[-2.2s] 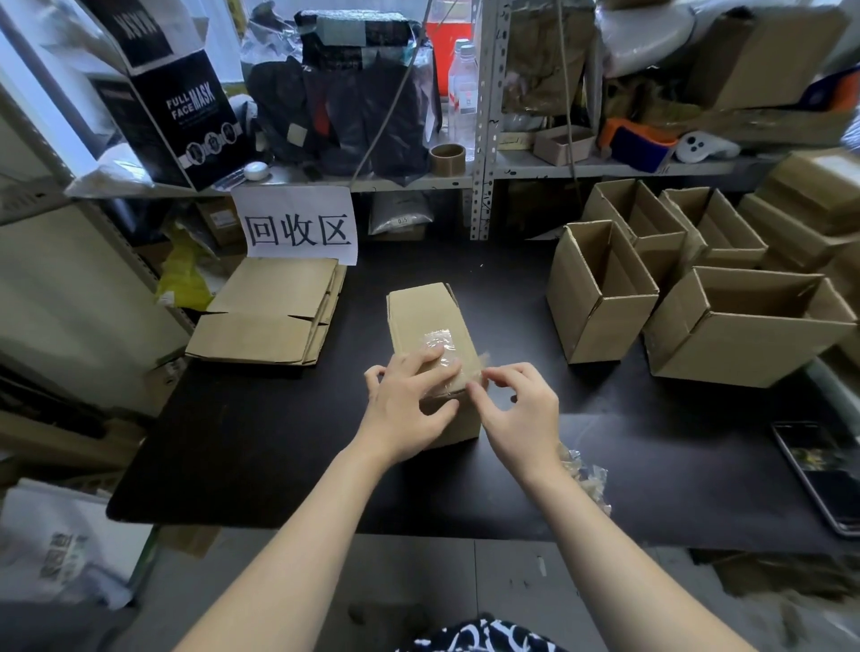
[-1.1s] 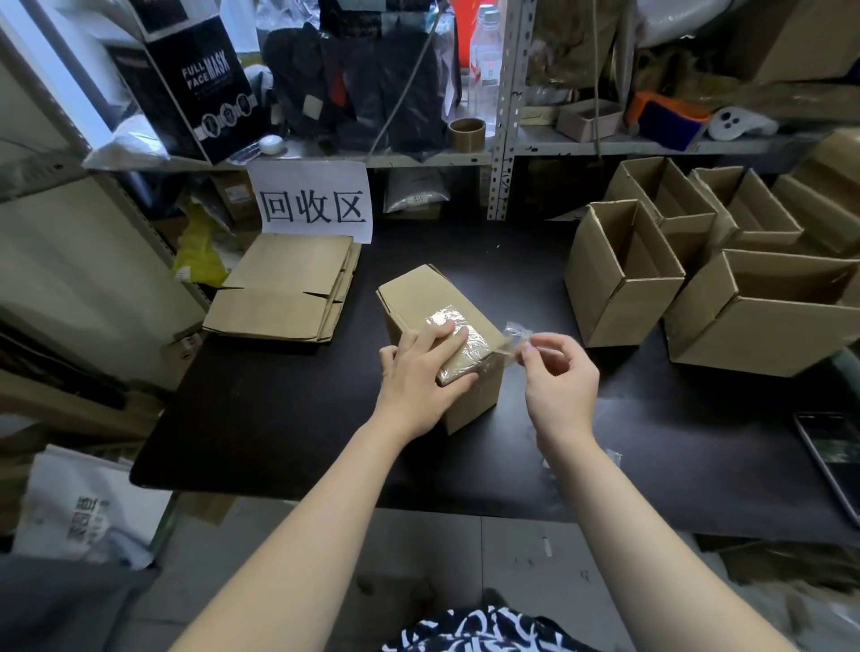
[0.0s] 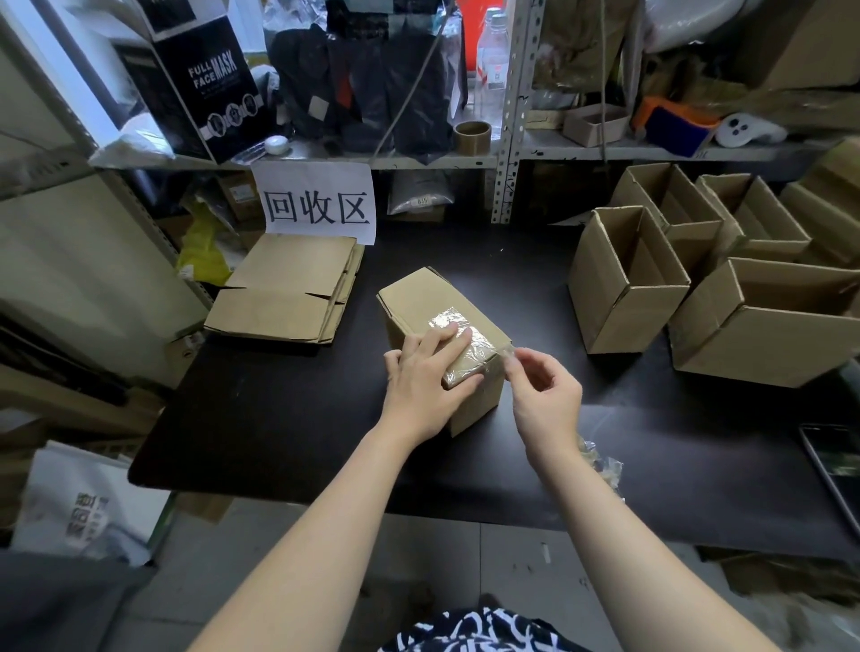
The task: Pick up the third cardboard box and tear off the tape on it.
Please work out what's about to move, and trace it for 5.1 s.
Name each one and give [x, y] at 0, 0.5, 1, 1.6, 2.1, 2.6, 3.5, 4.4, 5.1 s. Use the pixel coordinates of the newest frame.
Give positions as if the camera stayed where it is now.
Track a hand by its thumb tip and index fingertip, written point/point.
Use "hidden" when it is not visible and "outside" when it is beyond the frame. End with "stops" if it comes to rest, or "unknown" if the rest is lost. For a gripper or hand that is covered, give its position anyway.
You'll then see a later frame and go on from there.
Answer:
left hand: [478, 372]/[468, 330] [476, 383]/[472, 332] [475, 380]/[473, 333] [457, 380]/[427, 330] [437, 362]/[431, 345] [423, 353]/[428, 340] [432, 359]/[431, 363] [438, 370]/[438, 373] [438, 371]/[451, 360]
right hand: [508, 361]/[511, 355] [509, 365]/[506, 368] [504, 380]/[505, 384] [496, 366]/[508, 348] [485, 370]/[503, 334] [454, 377]/[468, 346] [450, 374]/[459, 352] [453, 378]/[449, 366] [464, 375]/[461, 376]

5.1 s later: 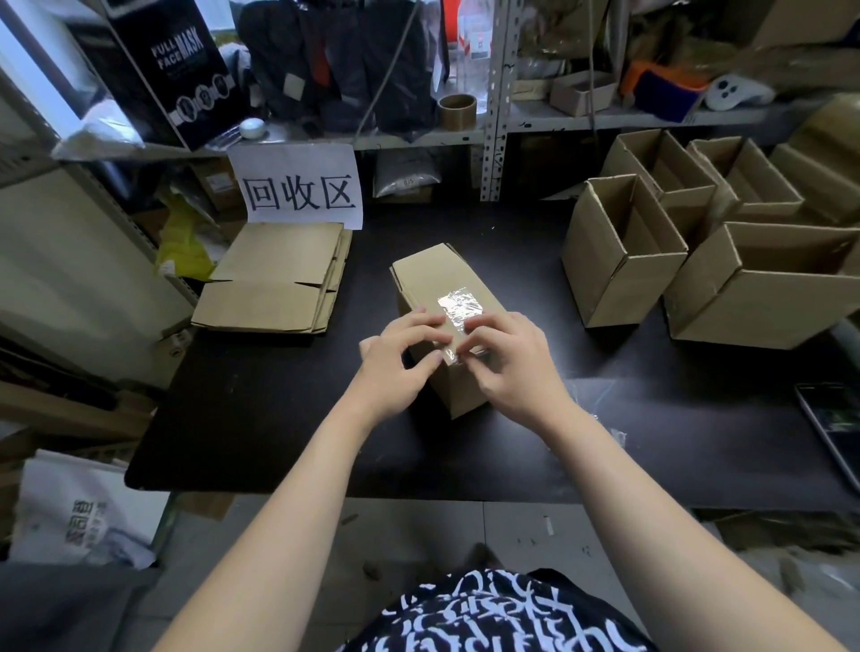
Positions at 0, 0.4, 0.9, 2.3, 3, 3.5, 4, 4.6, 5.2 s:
small taped cardboard box: [450, 323] [448, 322] [444, 322] [464, 296] [451, 292] [410, 346] stops
strip of clear tape: hidden hidden hidden [477, 318] [470, 300] [467, 361] [469, 367] [469, 371] [471, 402]
left hand: [439, 353]/[452, 341] [441, 353]/[455, 342] [476, 349]/[486, 339] [473, 355]/[447, 290] [456, 336]/[449, 285] [453, 385]/[458, 339] [448, 390]/[456, 343] [454, 383]/[457, 339] [453, 382]/[457, 337]
right hand: [466, 355]/[463, 357] [471, 350]/[462, 351] [489, 345]/[487, 347] [461, 326]/[480, 312] [470, 301]/[469, 296] [474, 364]/[493, 349] [481, 362]/[487, 348] [465, 380]/[471, 374] [483, 396]/[488, 400]

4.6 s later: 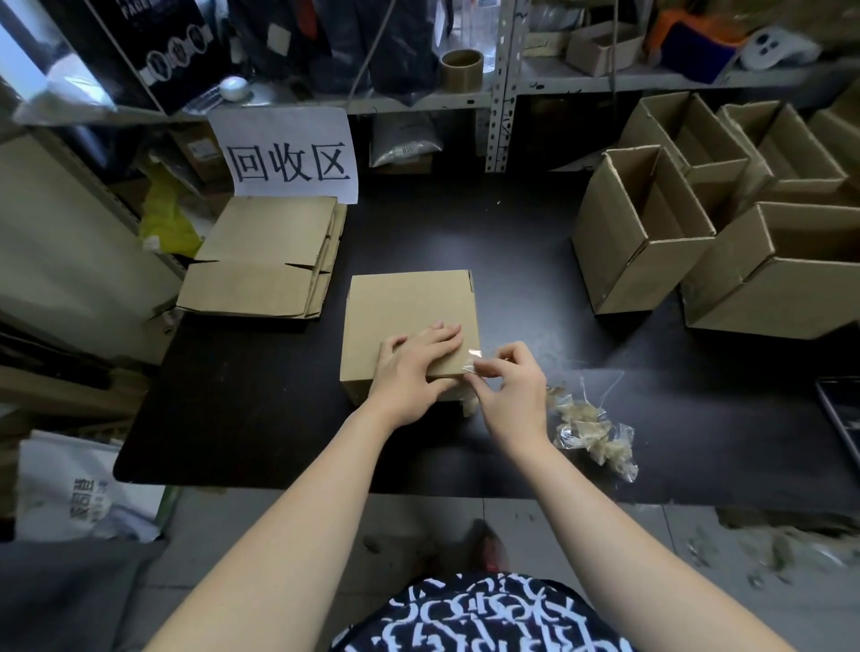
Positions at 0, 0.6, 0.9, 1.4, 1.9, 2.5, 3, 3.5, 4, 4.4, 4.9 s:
small taped cardboard box: [410, 333] [412, 333] [412, 334] [453, 297] [453, 306] [433, 318] [436, 326] stops
strip of clear tape: [472, 366] [473, 397] [473, 397] [512, 300] [503, 322] [494, 338] [509, 336] [508, 334] [631, 233] [536, 290] [553, 392]
left hand: [455, 378]/[459, 330] [454, 377]/[459, 328] [455, 377]/[460, 329] [467, 317]/[473, 246] [478, 334]/[465, 305] [463, 363]/[440, 342] [478, 339]/[473, 291] [483, 338]/[488, 295] stops
right hand: [467, 375]/[474, 369] [486, 391]/[491, 396] [486, 395]/[489, 403] [523, 308]/[515, 310] [516, 333]/[511, 333] [506, 342]/[503, 340] [496, 343]/[507, 319] [514, 337]/[522, 349] [662, 208]/[689, 191] [557, 284]/[554, 288] [572, 401]/[570, 401]

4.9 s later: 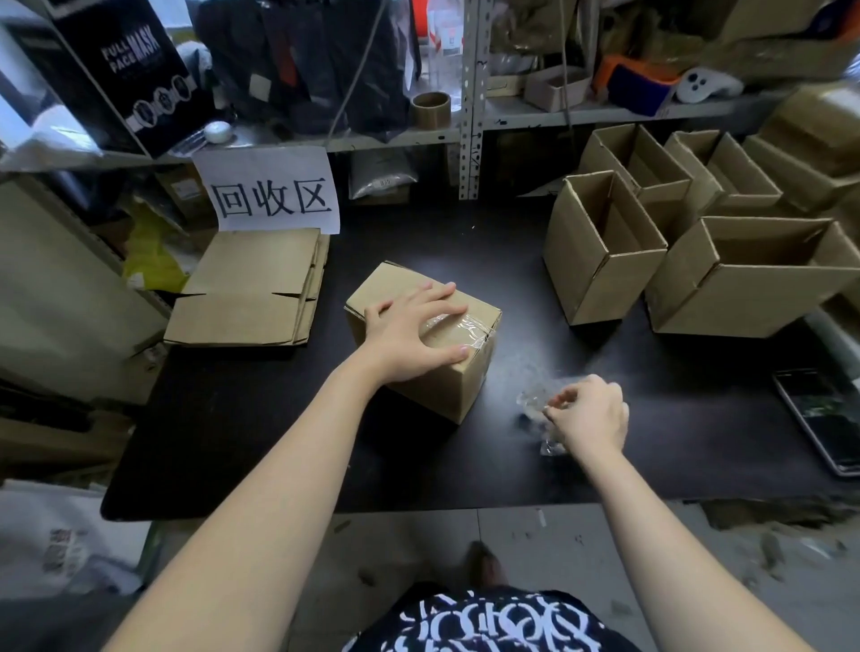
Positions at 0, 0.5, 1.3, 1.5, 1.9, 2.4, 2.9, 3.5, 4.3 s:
small taped cardboard box: [425, 339] [426, 339] [423, 340] [423, 339] [422, 339] [422, 339] [451, 334] [400, 328] [447, 335]
strip of clear tape: [535, 399] [534, 421] hidden hidden hidden hidden hidden hidden hidden
left hand: [468, 348]/[467, 308] [468, 347]/[467, 307] [468, 353]/[455, 293] [469, 351]/[455, 293] [467, 350]/[454, 299] [481, 371]/[458, 297] [442, 314]/[418, 268] [399, 315]/[387, 310] [413, 292]/[407, 269]
right hand: [553, 407]/[551, 406] [556, 400]/[555, 388] [489, 332]/[512, 332] [487, 333]/[505, 333] [492, 333]/[490, 338] [487, 349]/[486, 343] [462, 298]/[464, 272] [428, 350]/[477, 297] [441, 300]/[471, 261]

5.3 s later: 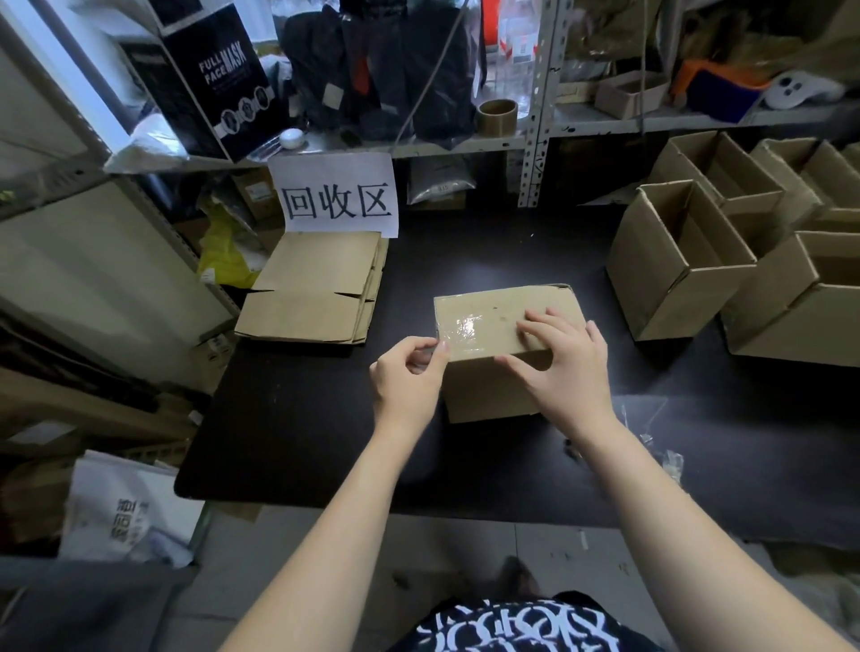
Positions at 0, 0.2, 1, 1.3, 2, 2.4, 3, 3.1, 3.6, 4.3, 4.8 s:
small taped cardboard box: [508, 347] [511, 347] [512, 334] [500, 330] [510, 324] [508, 326] [503, 329] [504, 328] [498, 333] [481, 350] [483, 354]
strip of clear tape: [449, 339] [451, 337] [466, 331] [473, 336] [492, 338] [490, 339] [516, 330] [517, 331] [512, 341] [535, 357] [548, 355]
left hand: [441, 340]/[439, 344] [446, 339]/[439, 327] [464, 345]/[464, 333] [465, 353]/[467, 342] [475, 351]/[472, 338] [463, 343]/[466, 337] [494, 365]/[507, 363] [496, 366]/[507, 357] [487, 364]/[488, 345] [530, 370]/[514, 356] [539, 360]/[541, 352]
right hand: [498, 355]/[516, 330] [507, 357]/[521, 329] [504, 363]/[523, 330] [519, 356]/[526, 331] [545, 355]/[546, 336] [537, 359]/[538, 336] [533, 362]/[513, 340] [523, 363]/[514, 348] [494, 364]/[506, 357] [544, 369]/[540, 372] [560, 362]/[558, 365]

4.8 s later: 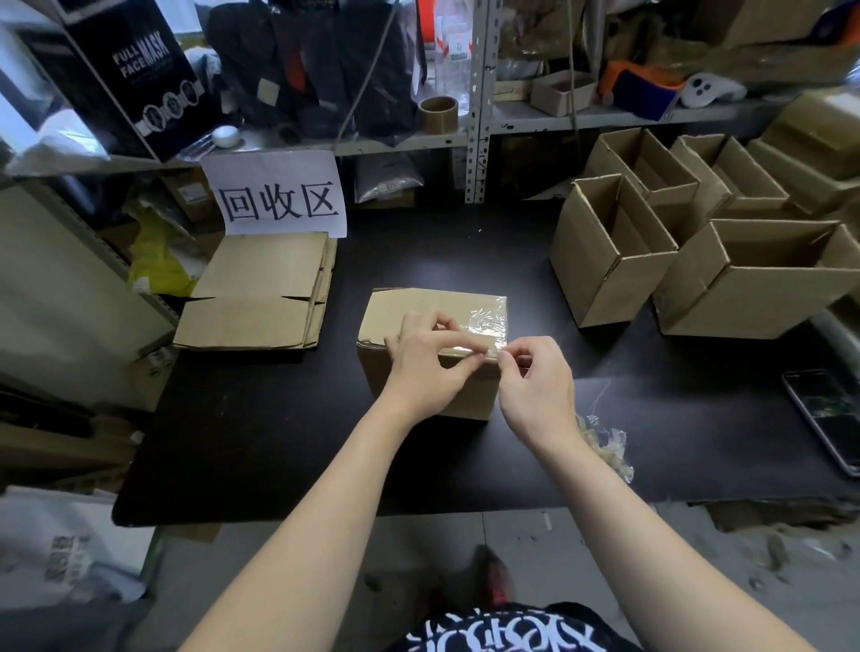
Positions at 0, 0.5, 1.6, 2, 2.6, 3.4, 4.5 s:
small taped cardboard box: [431, 350] [429, 345] [434, 343] [434, 344] [438, 349] [443, 344] [460, 338]
strip of clear tape: [494, 347] [491, 336] [475, 340] [470, 345] [459, 362] [535, 339] [519, 337]
left hand: [485, 352]/[487, 344] [487, 335]/[486, 341] [456, 348]/[460, 324] [446, 356]/[456, 330] [451, 359]/[460, 333] [465, 363]/[461, 334] [485, 362]/[472, 323]
right hand: [506, 352]/[504, 356] [499, 344]/[499, 345] [491, 348]/[481, 352] [470, 349]/[476, 329] [473, 362]/[471, 369] [557, 346]/[546, 347] [517, 341]/[527, 328]

